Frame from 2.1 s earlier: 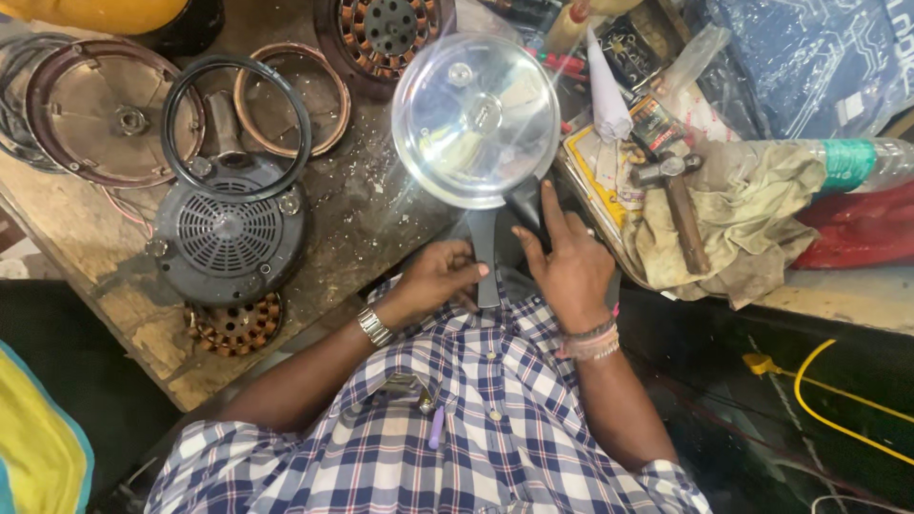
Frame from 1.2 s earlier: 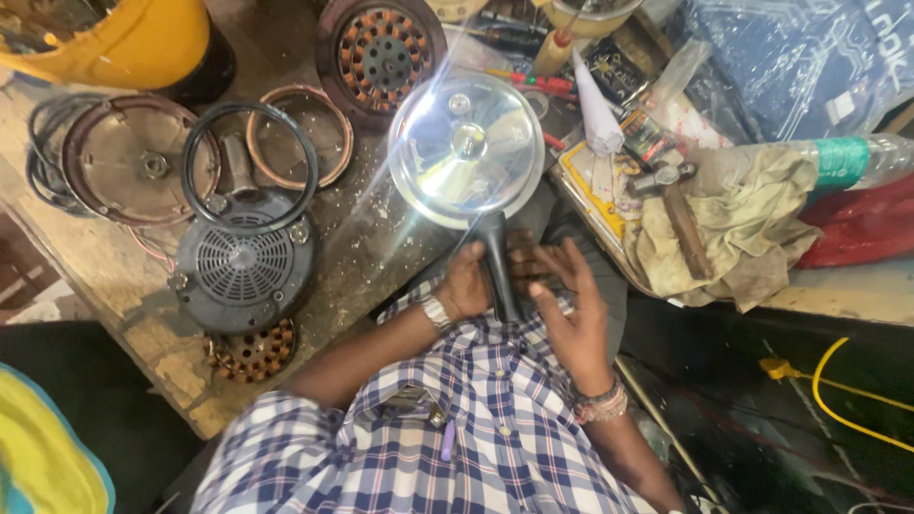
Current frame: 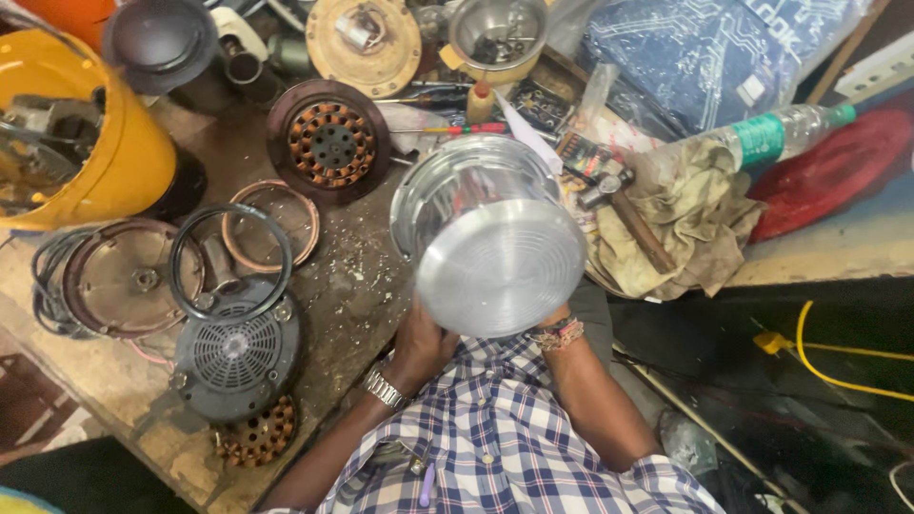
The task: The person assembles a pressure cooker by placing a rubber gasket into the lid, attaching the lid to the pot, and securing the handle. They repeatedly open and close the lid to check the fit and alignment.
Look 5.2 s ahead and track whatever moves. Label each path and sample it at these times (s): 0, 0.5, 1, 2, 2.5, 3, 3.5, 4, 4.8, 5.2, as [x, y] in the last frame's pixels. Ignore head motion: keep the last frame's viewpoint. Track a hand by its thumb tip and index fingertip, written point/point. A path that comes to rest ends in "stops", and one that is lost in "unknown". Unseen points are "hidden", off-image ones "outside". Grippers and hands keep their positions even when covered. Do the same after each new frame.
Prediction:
steel pressure cooker pot: [493, 250] [458, 231] [450, 91] [433, 69] [429, 66] [432, 72] [462, 84] [481, 87] [505, 90] [504, 87]
steel pressure cooker lid: [468, 171] [467, 159] [459, 167] [462, 142] [469, 134] [473, 138] [454, 153] [437, 151] [424, 137] [424, 139]
left hand: [459, 325]/[443, 287] [454, 324]/[447, 304] [456, 286]/[436, 219] [410, 252]/[416, 205] [396, 233]/[412, 204] [411, 233]/[420, 210] [493, 260]/[452, 194] [532, 282]/[458, 205] [557, 293]/[469, 205] [543, 295]/[460, 210]
right hand: [513, 256]/[512, 225] [497, 256]/[515, 220] [548, 131]/[503, 139] [550, 123]/[520, 100] [532, 132]/[523, 98] [539, 136]/[519, 108] [553, 144]/[510, 148] [552, 140]/[525, 150] [541, 155]/[534, 165] [543, 155]/[531, 164]

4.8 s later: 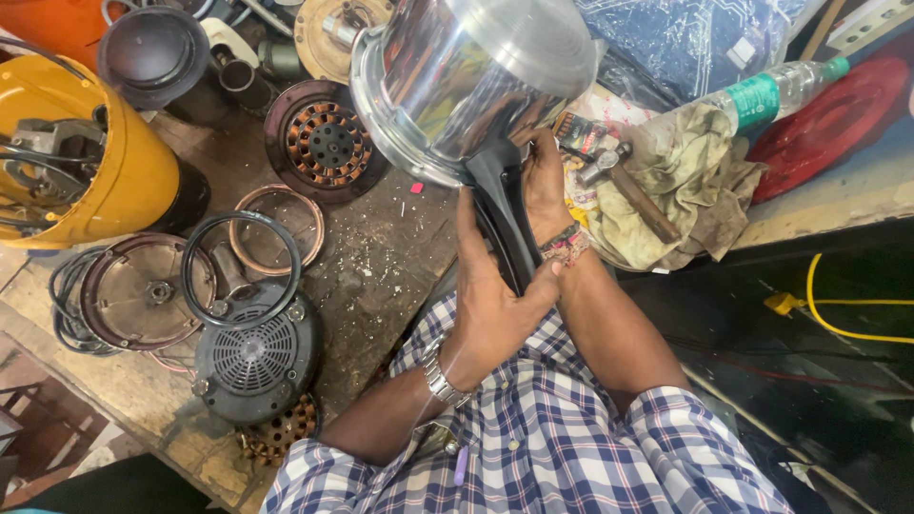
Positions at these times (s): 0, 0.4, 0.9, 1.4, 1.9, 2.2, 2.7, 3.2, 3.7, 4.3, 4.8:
steel pressure cooker pot: [483, 69] [481, 66] [496, 68] [495, 143] [488, 154] [498, 163] [502, 179] [508, 177] [410, 94] [388, 111] [414, 228]
steel pressure cooker lid: [407, 126] [408, 128] [417, 122] [420, 140] [415, 149] [424, 155] [435, 170] [438, 167] [377, 156] [475, 119] [404, 203]
wooden-handled hammer: [633, 193] [633, 193] [633, 193] [633, 193] [621, 166] [624, 22] [518, 73] [548, 32] [601, 182] [605, 196] [605, 196]
left hand: [554, 266]/[457, 188] [541, 270]/[450, 194] [535, 277]/[445, 201] [470, 275]/[442, 244] [461, 278]/[434, 257] [461, 285]/[434, 266] [471, 291]/[443, 269] [468, 288]/[441, 264] [456, 255]/[441, 244] [455, 282]/[469, 251] [412, 287]/[445, 292]
right hand: [529, 132]/[523, 143] [531, 131]/[519, 142] [528, 145]/[504, 145] [572, 176]/[582, 148] [621, 165]/[638, 141] [645, 68]/[653, 19] [524, 105]/[495, 55] [577, 67]/[571, 27] [600, 185]/[607, 169] [523, 232]/[524, 214] [464, 344]/[467, 291]

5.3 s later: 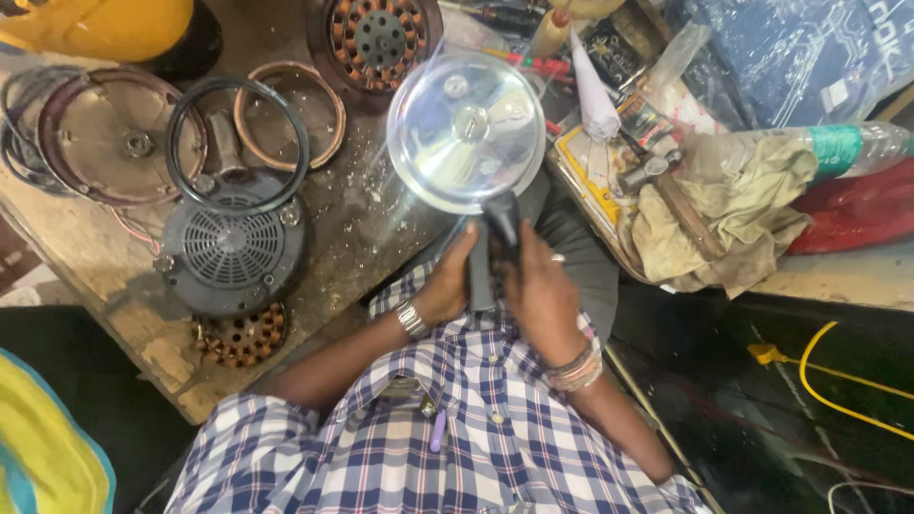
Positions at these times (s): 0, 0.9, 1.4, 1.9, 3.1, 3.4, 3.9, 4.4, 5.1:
steel pressure cooker pot: [470, 168] [468, 167] [467, 168] [462, 166] [461, 166] [465, 170] [450, 146] [455, 123] [455, 123]
steel pressure cooker lid: [466, 133] [467, 133] [467, 132] [462, 130] [463, 134] [466, 136] [491, 87] [640, 64] [580, 59]
left hand: [469, 228]/[492, 233] [465, 228]/[483, 234] [463, 226]/[480, 219] [457, 248]/[469, 227] [443, 230]/[479, 236] [478, 252]/[486, 240] [472, 249]/[476, 247] [411, 221]/[367, 187] [495, 124]/[494, 78]
right hand: [505, 267]/[530, 220] [497, 257]/[519, 212] [482, 258]/[513, 210] [554, 228]/[563, 202] [478, 274]/[507, 221] [506, 251]/[539, 205] [545, 233]/[566, 185] [564, 200]/[586, 185] [536, 234]/[574, 168]

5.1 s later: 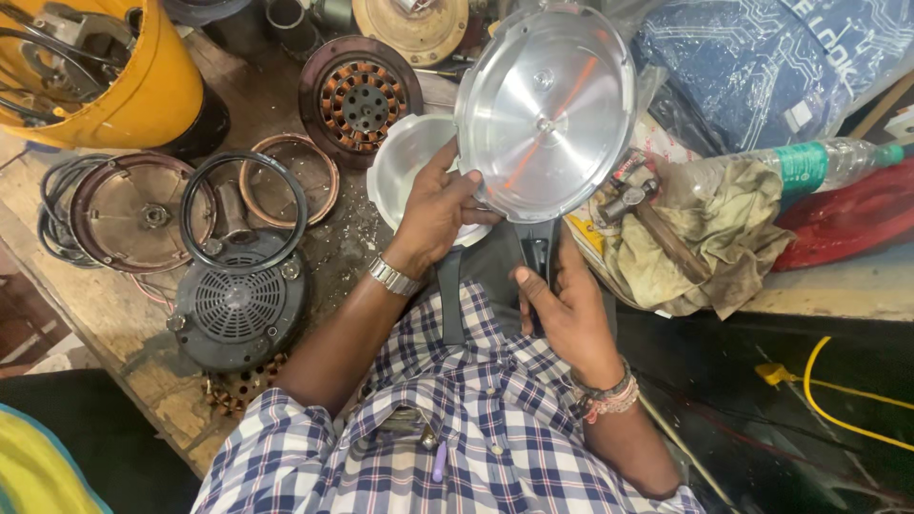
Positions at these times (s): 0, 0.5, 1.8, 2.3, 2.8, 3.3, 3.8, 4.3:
steel pressure cooker lid: [544, 114] [547, 102] [554, 83] [555, 82] [559, 78] [565, 73] [534, 72] [542, 78]
left hand: [476, 175]/[473, 134] [480, 163]/[458, 114] [491, 121]/[472, 74] [493, 120]/[477, 73] [551, 146]/[504, 54] [582, 153]/[546, 59] [581, 178]/[474, 75] [528, 179]/[494, 79]
right hand: [519, 271]/[551, 208] [529, 229]/[544, 209] [532, 204]/[552, 172] [534, 202]/[553, 171] [552, 202]/[557, 175] [563, 205]/[561, 170] [539, 209]/[529, 210] [562, 187]/[562, 170]

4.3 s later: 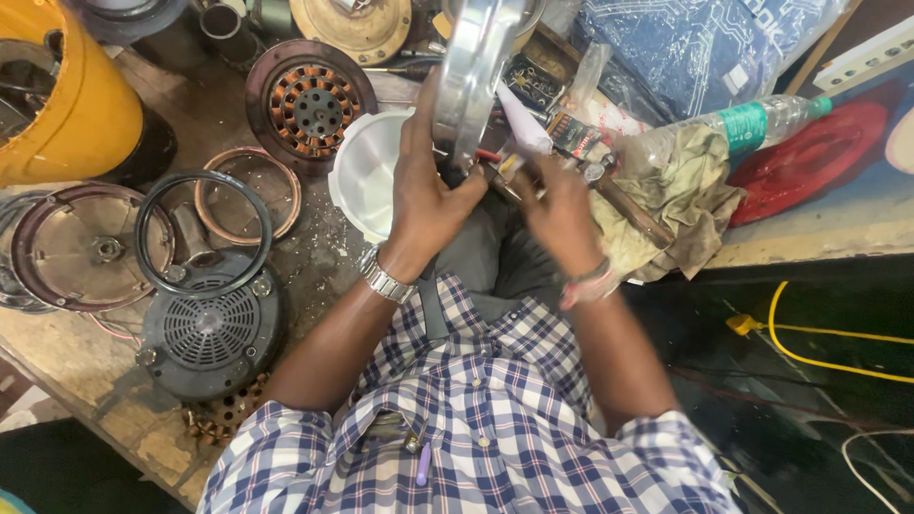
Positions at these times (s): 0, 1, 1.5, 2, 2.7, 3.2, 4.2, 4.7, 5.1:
steel pressure cooker lid: [476, 69] [513, 71] [508, 70] [478, 76] [397, 98] [427, 106] [441, 86] [494, 102] [535, 92]
black rubber gasket ring: [203, 234] [203, 234] [203, 234] [203, 234] [203, 234] [203, 234] [203, 234] [203, 234] [190, 256]
wooden-handled hammer: [623, 204] [613, 87] [612, 84] [561, 65] [610, 192] [601, 197] [614, 212] stops
left hand: [478, 172]/[426, 75] [476, 190]/[447, 82] [471, 193]/[442, 84] [467, 188]/[421, 90] [380, 197]/[386, 152] [408, 205]/[406, 160] [441, 164]/[477, 151] [476, 234]/[472, 191] [257, 298]/[231, 281]
right hand: [515, 176]/[513, 159] [536, 86]/[544, 83] [535, 87]/[541, 88] [544, 109]/[516, 90] [604, 215]/[617, 189] [581, 214]/[597, 182] [500, 276]/[474, 279] [505, 259]/[501, 276] [504, 250]/[506, 256]

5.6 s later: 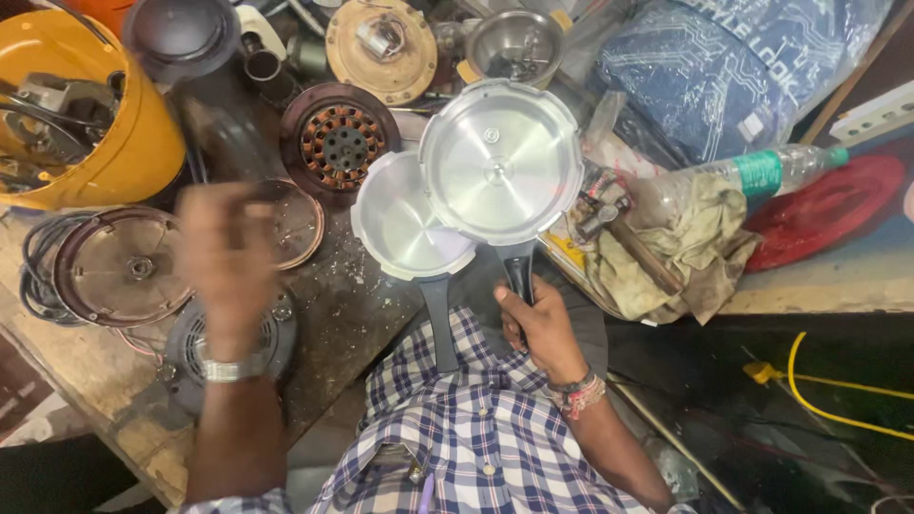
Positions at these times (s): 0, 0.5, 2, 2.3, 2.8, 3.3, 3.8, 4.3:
steel pressure cooker pot: [416, 214] [416, 214] [416, 214] [416, 214] [416, 214] [416, 214] [416, 214] [422, 235]
steel pressure cooker lid: [500, 163] [481, 169] [464, 167] [472, 145] [496, 119] [498, 122] [595, 99] [467, 165]
black rubber gasket ring: [228, 150] [480, 172] [466, 168] [475, 146] [497, 120] [498, 123] [595, 102] hidden
left hand: [256, 213]/[252, 201] [480, 251]/[488, 223] [379, 166]/[388, 94] [374, 148]/[379, 117] [429, 193]/[404, 132] [463, 207]/[419, 143] [410, 262]/[398, 247] [498, 327]/[495, 321]
right hand: [501, 291]/[501, 292] [496, 309]/[497, 303] [490, 309]/[486, 293] [479, 295]/[486, 288] [491, 273]/[498, 275] [489, 275]/[505, 243] [532, 252]/[540, 242] [528, 253]/[553, 212]

